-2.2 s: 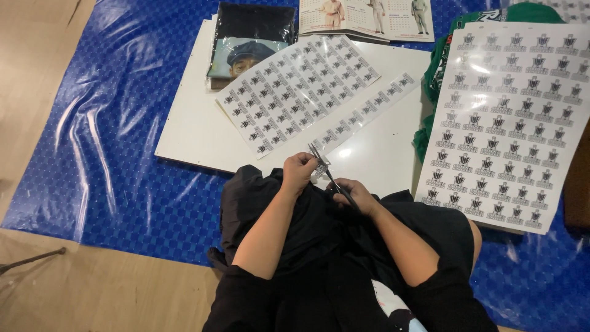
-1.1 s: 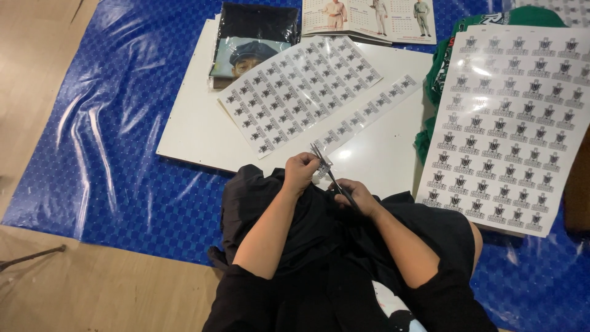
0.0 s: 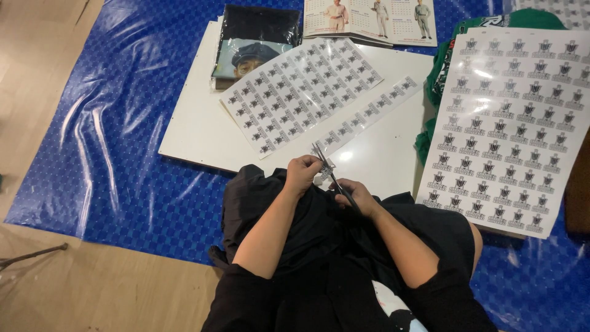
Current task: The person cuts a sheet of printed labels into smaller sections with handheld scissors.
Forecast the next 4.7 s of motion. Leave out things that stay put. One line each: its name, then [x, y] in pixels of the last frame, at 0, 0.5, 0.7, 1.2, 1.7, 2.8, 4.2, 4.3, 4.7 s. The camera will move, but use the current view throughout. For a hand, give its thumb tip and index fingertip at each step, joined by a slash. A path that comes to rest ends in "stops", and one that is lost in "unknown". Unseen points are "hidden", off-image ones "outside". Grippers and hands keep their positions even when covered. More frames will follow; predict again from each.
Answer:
black-handled scissors: [335, 181] [335, 179] [335, 178] [335, 178] [334, 178] [335, 179] [338, 177] [338, 176] [359, 166]
right hand: [334, 198]/[331, 188] [334, 198]/[331, 187] [334, 198]/[331, 187] [334, 198]/[332, 187] [334, 199]/[332, 187] [335, 198]/[332, 188] [337, 196]/[335, 187] [337, 195]/[335, 185] [346, 180]/[351, 166]

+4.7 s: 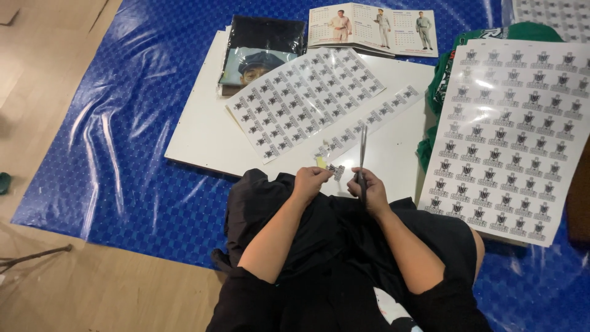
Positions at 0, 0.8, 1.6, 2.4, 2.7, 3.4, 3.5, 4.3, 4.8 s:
black-handled scissors: [361, 171] [362, 171] [361, 171] [339, 182] stops
small cut printed label: [336, 172] [342, 190] [342, 191] [321, 169] [324, 166] stops
left hand: [329, 176]/[328, 178] [339, 188]/[339, 185] [339, 183]/[338, 186] [318, 165]/[316, 171] [323, 167]/[319, 171] stops
right hand: [349, 184]/[353, 171] [345, 187]/[352, 176] [344, 188]/[351, 176] [330, 195]/[333, 189] stops

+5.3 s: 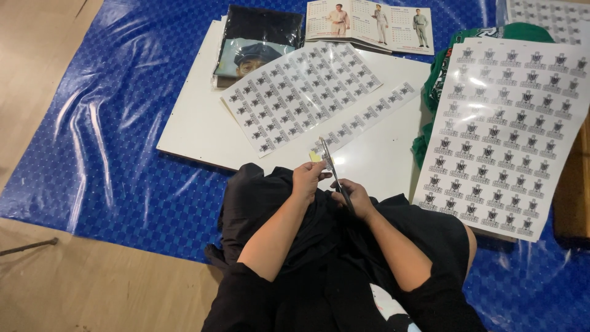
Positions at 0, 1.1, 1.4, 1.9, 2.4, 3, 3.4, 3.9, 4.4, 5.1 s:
black-handled scissors: [336, 179] [337, 180] [336, 179] [336, 179] [336, 178] [336, 179] [363, 164] [364, 163] [358, 165] [364, 165]
small cut printed label: [326, 164] [327, 164] [328, 164] [327, 164] [328, 164] [328, 164] [333, 171] [342, 185] [336, 181] [341, 173]
left hand: [324, 163]/[323, 168] [326, 163]/[323, 169] [326, 163]/[324, 169] [326, 163]/[324, 169] [326, 163]/[324, 169] [327, 163]/[324, 170] [334, 168]/[331, 172] [340, 184]/[335, 184] [334, 168]/[333, 176] [339, 180]/[339, 180]
right hand: [331, 196]/[333, 188] [332, 196]/[332, 188] [331, 196]/[332, 188] [331, 196]/[333, 189] [332, 196]/[333, 189] [332, 195]/[333, 189] [347, 176]/[353, 166] [348, 176]/[354, 165] [343, 181]/[349, 171] [347, 177]/[356, 167]

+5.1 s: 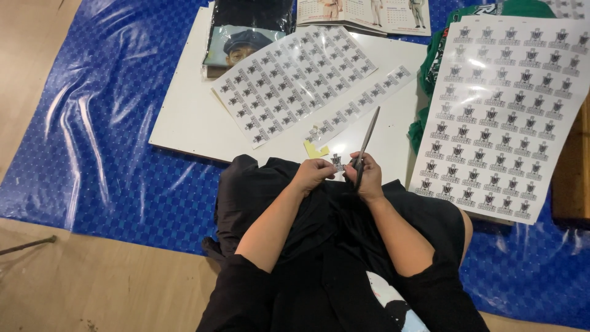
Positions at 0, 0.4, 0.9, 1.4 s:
left hand: [336, 171]/[335, 171] [335, 167]/[333, 169] [329, 159]/[331, 165] [326, 166]/[326, 166]

